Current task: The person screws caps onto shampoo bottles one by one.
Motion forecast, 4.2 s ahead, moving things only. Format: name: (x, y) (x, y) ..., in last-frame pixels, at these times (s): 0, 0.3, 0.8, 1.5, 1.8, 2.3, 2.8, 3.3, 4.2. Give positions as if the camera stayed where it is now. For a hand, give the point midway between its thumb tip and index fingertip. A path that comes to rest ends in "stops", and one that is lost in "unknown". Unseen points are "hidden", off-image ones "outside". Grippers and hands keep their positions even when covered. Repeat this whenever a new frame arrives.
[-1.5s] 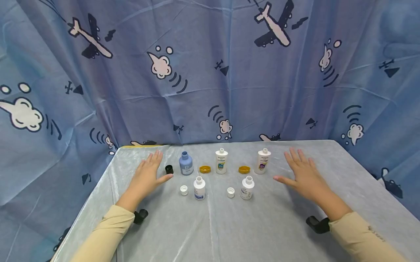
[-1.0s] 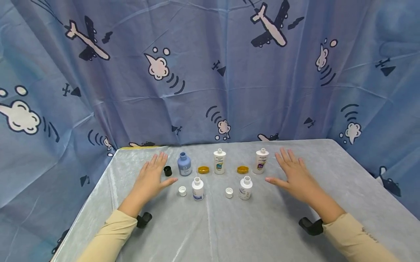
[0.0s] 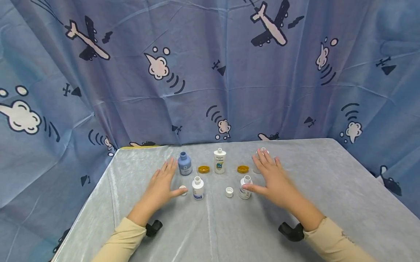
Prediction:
small white screw cap: (183, 190) (183, 190) (183, 190) (183, 190) (183, 190) (183, 190) (183, 190) (182, 190) (182, 179)
left hand: (189, 174) (190, 176) (190, 178) (190, 181) (192, 183) (192, 185) (193, 188) (192, 189) (191, 179)
right hand: (255, 170) (244, 173) (230, 177) (216, 183) (213, 184) (208, 185) (204, 185) stops

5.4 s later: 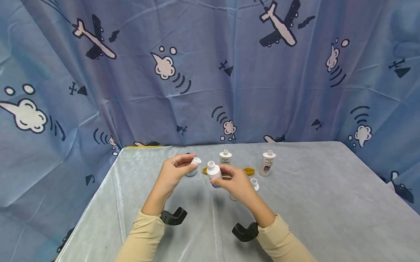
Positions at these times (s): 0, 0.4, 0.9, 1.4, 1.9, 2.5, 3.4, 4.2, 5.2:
small white screw cap: (196, 162) (198, 163) (198, 163) (200, 162) (203, 165) stops
left hand: (204, 161) (206, 163) (206, 162) (206, 160) (211, 163) (213, 165) (214, 167) (211, 166) (210, 162)

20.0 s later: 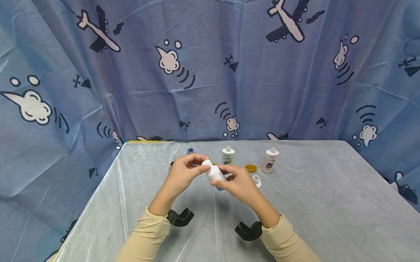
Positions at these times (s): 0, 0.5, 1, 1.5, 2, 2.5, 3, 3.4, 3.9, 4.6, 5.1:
small white bottle with blue label: (215, 175) (215, 175) (214, 175) (212, 176) (207, 176) (204, 176) (203, 178) (202, 179) stops

